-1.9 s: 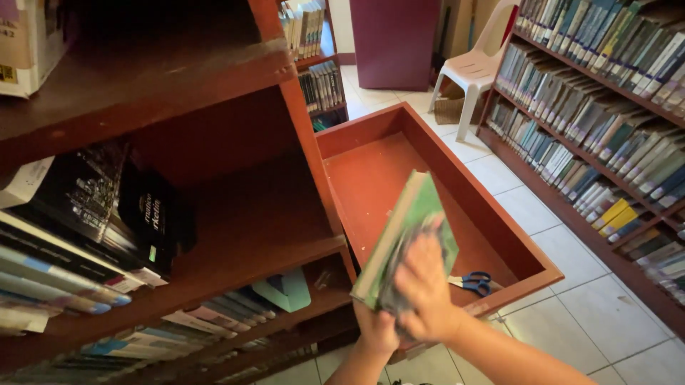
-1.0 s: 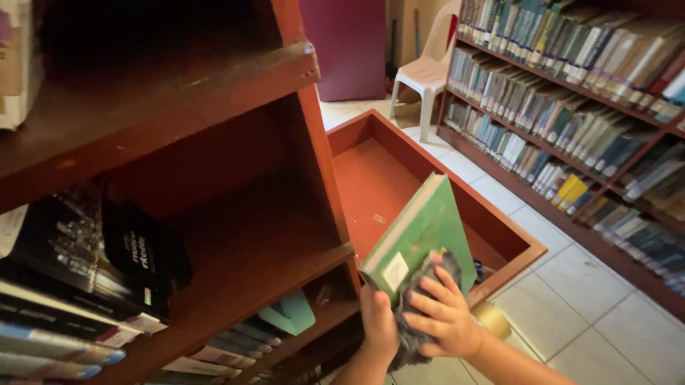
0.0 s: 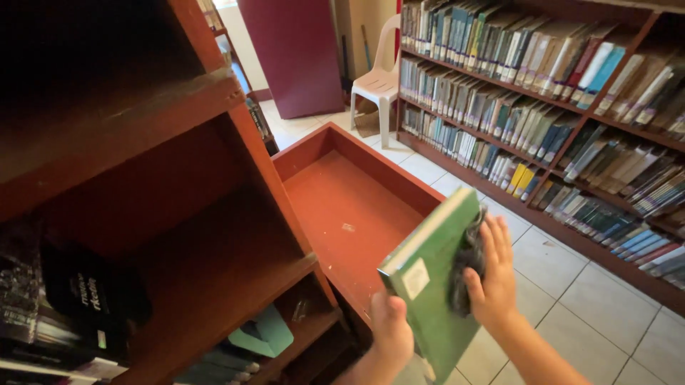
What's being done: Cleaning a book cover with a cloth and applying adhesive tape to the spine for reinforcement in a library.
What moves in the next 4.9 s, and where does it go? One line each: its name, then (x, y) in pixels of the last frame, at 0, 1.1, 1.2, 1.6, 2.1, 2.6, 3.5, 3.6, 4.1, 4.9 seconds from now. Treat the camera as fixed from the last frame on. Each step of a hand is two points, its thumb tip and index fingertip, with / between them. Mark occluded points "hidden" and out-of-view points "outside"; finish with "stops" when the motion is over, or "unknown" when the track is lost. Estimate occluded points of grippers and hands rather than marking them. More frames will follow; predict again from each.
green hardcover book: (437, 280) (407, 276) (408, 278) (406, 273) (410, 227) (419, 209) (431, 215) (439, 220) (422, 259) (418, 268)
dark grey cleaning cloth: (469, 262) (438, 236) (447, 237) (479, 304) (520, 253) (481, 274) (584, 202) (442, 235) (467, 218) (488, 276)
left hand: (391, 300)/(403, 287) (358, 265)/(361, 285) (353, 261)/(364, 270) (330, 252)/(365, 243) (352, 222)/(345, 216) (348, 210)/(365, 204) (417, 253)/(404, 226) (427, 257)/(414, 230) (401, 277)/(391, 282) (366, 262)/(363, 245)
right hand: (463, 276)/(475, 233) (437, 224)/(445, 199) (445, 231)/(446, 210) (473, 305)/(472, 277) (512, 249)/(501, 230) (472, 280)/(470, 254) (592, 239)/(593, 177) (473, 269)/(460, 232) (480, 217)/(467, 201) (486, 265)/(484, 238)

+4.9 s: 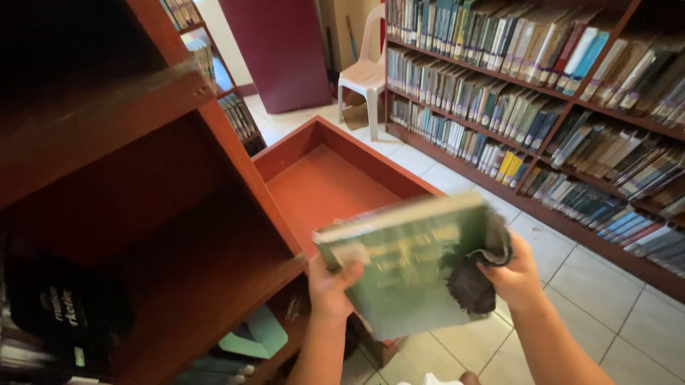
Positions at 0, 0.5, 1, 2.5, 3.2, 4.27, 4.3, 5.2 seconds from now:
green hardcover book: (409, 265) (403, 212) (414, 219) (478, 217) (494, 214) (390, 236) (387, 237) (385, 272)
dark grey cleaning cloth: (479, 269) (508, 252) (528, 285) (470, 282) (480, 267) (536, 242) (532, 248) (491, 334)
left hand: (355, 261)/(351, 243) (343, 229)/(332, 205) (330, 227)/(331, 213) (478, 188)/(462, 166) (484, 194)/(488, 154) (358, 193)/(370, 165) (358, 194)/(370, 166) (352, 221)/(371, 198)
right hand: (478, 259)/(474, 230) (517, 247)/(507, 230) (521, 292)/(525, 265) (499, 321)/(477, 250) (496, 289)/(477, 261) (533, 204)/(523, 206) (533, 209)/(523, 209) (466, 297)/(471, 266)

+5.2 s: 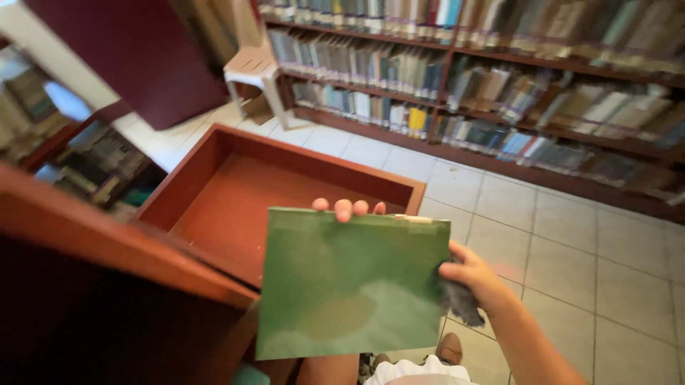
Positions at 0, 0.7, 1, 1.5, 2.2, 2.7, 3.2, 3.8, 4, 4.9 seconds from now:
green hardcover book: (351, 283) (366, 293) (362, 323) (355, 327) (341, 312) stops
dark grey cleaning cloth: (460, 294) (409, 253) (350, 244) (170, 377) stops
blue-handled scissors: (371, 249) (371, 249) (371, 249) (371, 249) (371, 249) (368, 242) (361, 215) (429, 265) (429, 276) (394, 243)
piece of clear tape: hidden hidden hidden hidden hidden hidden hidden (399, 341) (402, 342) (419, 361)
left hand: (301, 253)/(314, 220) (329, 353)/(317, 333) (338, 367)/(331, 360) (336, 365)/(328, 364) (318, 373)/(328, 358) (391, 346)/(376, 346) (401, 336)/(397, 338) (409, 338)/(404, 344) (408, 338)/(404, 345) (421, 361)/(420, 365)
right hand: (435, 277)/(428, 242) (385, 242)/(380, 235) (350, 256)/(348, 228) outside (381, 221)/(375, 222) (383, 229)/(384, 231) (381, 212)/(371, 211) (434, 258)/(440, 253) (434, 267)/(440, 263) (409, 232)/(408, 239)

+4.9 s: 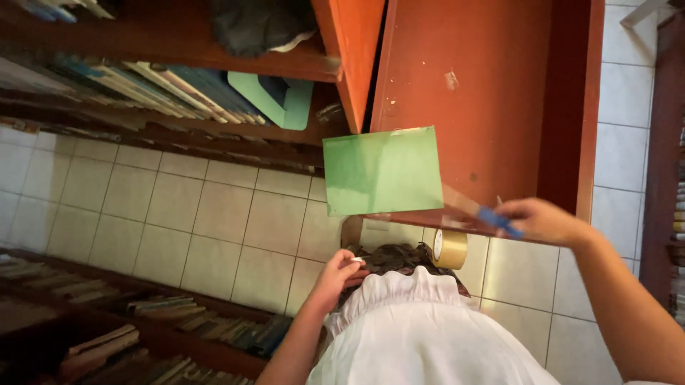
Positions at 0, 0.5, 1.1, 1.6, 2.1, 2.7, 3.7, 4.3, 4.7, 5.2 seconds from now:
green hardcover book: (383, 171) (383, 171) (383, 171) (379, 175) (374, 167) (377, 195) (376, 207) stops
blue-handled scissors: (479, 213) (495, 182) (476, 171) stops
piece of clear tape: (358, 261) (372, 211) (375, 167) (419, 183) (413, 190) (388, 166) (394, 169) (393, 169) (394, 171) (399, 167)
left hand: (359, 263)/(355, 263) (377, 227)/(374, 221) (380, 177)/(380, 171) (335, 141)/(323, 131) (329, 168)/(316, 155) (313, 224)/(323, 206) (400, 154)/(389, 166) stops
right hand: (502, 231)/(492, 231) (503, 203)/(512, 196) (470, 172)/(472, 168) (422, 183)/(426, 178) (426, 193)/(425, 189) (419, 161)/(417, 170) (401, 172)/(405, 170) (398, 169)/(416, 168) (401, 175)/(419, 176) (401, 166)/(413, 173)

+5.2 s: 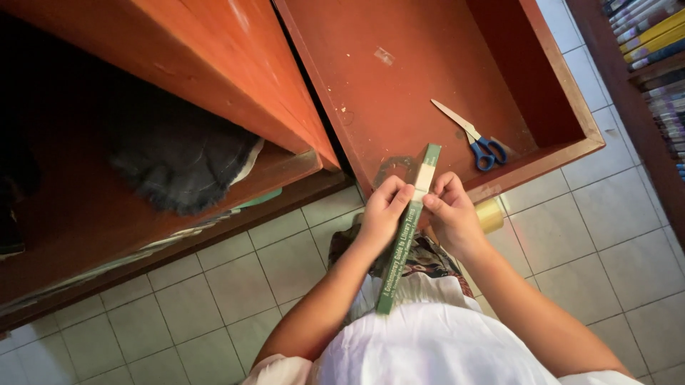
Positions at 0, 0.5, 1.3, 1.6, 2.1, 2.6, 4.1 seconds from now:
green hardcover book: (408, 229) (402, 227) (373, 217) (384, 220) (388, 217) (385, 203) (376, 200)
blue-handled scissors: (474, 137) (474, 137) (474, 137) (474, 137) (474, 137) (480, 142) (532, 196)
piece of clear tape: (418, 195) (412, 192) (346, 185) (366, 183) hidden hidden hidden
left hand: (411, 184)/(406, 199) (400, 183)/(399, 188) (354, 197)/(346, 184) (370, 192)/(362, 180) (396, 258)/(379, 235) (396, 258)/(390, 236) (420, 254)/(411, 258)
right hand: (422, 194)/(436, 193) (416, 195)/(424, 196) (390, 204)/(395, 196) (409, 193)/(418, 174) (442, 160)/(439, 156) (504, 152)/(503, 151) (565, 199)/(547, 202)

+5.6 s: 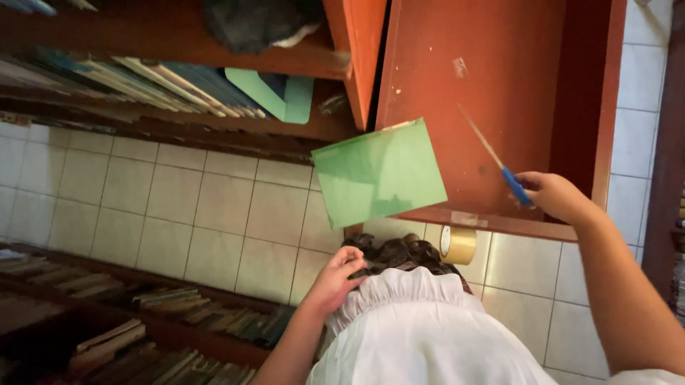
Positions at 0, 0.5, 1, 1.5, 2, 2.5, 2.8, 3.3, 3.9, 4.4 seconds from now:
green hardcover book: (379, 173) (379, 173) (379, 173) (379, 180) (385, 200) (411, 216) (408, 212) (410, 217) (410, 209) (409, 205)
blue-handled scissors: (503, 169) (478, 169) stops
piece of clear tape: (359, 260) (380, 184) (420, 171) (449, 179) (443, 189) (484, 179) (488, 182) (494, 176) (484, 166) (480, 161)
left hand: (363, 258)/(359, 257) (382, 190)/(384, 183) (397, 153)/(398, 146) (414, 145)/(402, 129) (432, 182)/(426, 157) (465, 191)/(482, 150) (476, 198)/(500, 161) (512, 192)/(487, 175) (494, 159)/(477, 160) (494, 150)/(474, 152)
right hand: (510, 200)/(505, 192) (494, 181)/(498, 172) (424, 176)/(425, 172) (449, 190)/(452, 188) (458, 190)/(457, 187) (492, 191)/(489, 189) (495, 196)/(493, 197) (491, 192)/(485, 192) (478, 174)/(476, 177) (472, 167)/(475, 171)

